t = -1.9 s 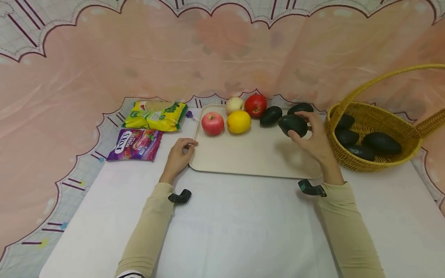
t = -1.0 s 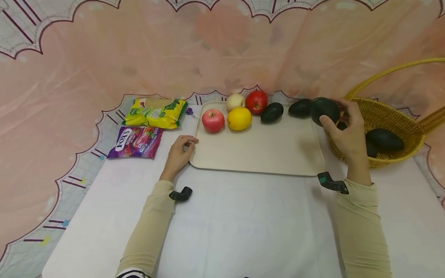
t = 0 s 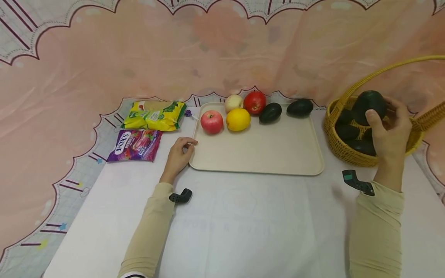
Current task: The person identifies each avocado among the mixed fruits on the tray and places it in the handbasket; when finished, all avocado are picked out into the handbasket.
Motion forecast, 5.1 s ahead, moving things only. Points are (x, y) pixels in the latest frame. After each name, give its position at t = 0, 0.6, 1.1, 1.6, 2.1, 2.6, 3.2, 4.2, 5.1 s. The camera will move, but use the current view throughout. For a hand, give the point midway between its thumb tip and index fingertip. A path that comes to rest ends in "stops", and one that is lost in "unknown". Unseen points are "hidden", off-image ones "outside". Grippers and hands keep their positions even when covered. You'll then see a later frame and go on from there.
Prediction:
dark green avocado: (369, 108) (376, 121) (373, 125) (371, 126) (368, 130) stops
right hand: (370, 105) (375, 117) (369, 122) (368, 124) (367, 129) (368, 126) (367, 114) (293, 120) (268, 113)

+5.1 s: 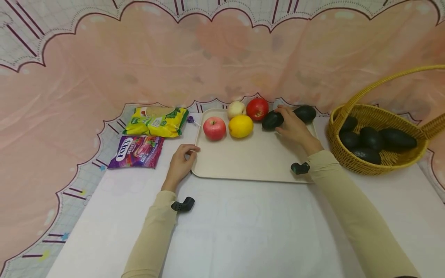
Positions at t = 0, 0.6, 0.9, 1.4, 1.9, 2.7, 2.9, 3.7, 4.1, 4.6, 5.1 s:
dark green avocado: (273, 120) (276, 123) (280, 122) (289, 124) (305, 128) (340, 131) (352, 134) (379, 141) (391, 144) (399, 148) (397, 150)
right hand: (271, 120) (272, 123) (274, 121) (283, 123) (299, 124) (336, 129) (347, 131) (373, 138) (385, 143) (390, 147) (385, 150)

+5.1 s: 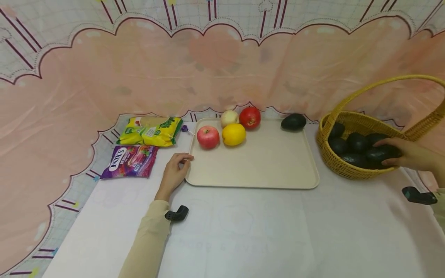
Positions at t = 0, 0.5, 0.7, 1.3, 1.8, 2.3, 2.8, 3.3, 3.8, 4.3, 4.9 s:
right hand: (372, 155) (367, 156) (366, 155) (361, 150) (343, 147) (317, 146) (297, 142) (290, 133) (290, 125) (287, 120) (287, 122)

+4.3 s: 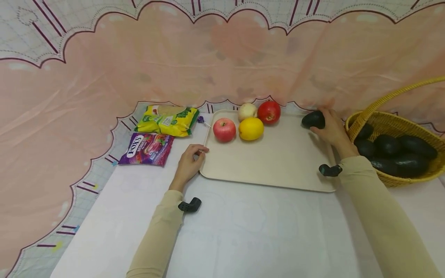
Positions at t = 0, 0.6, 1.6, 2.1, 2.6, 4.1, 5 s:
dark green avocado: (314, 120) (313, 121) (312, 124) (316, 127) (321, 133) (393, 144) (391, 122)
right hand: (309, 117) (309, 119) (305, 121) (310, 122) (313, 129) (387, 137) (385, 118)

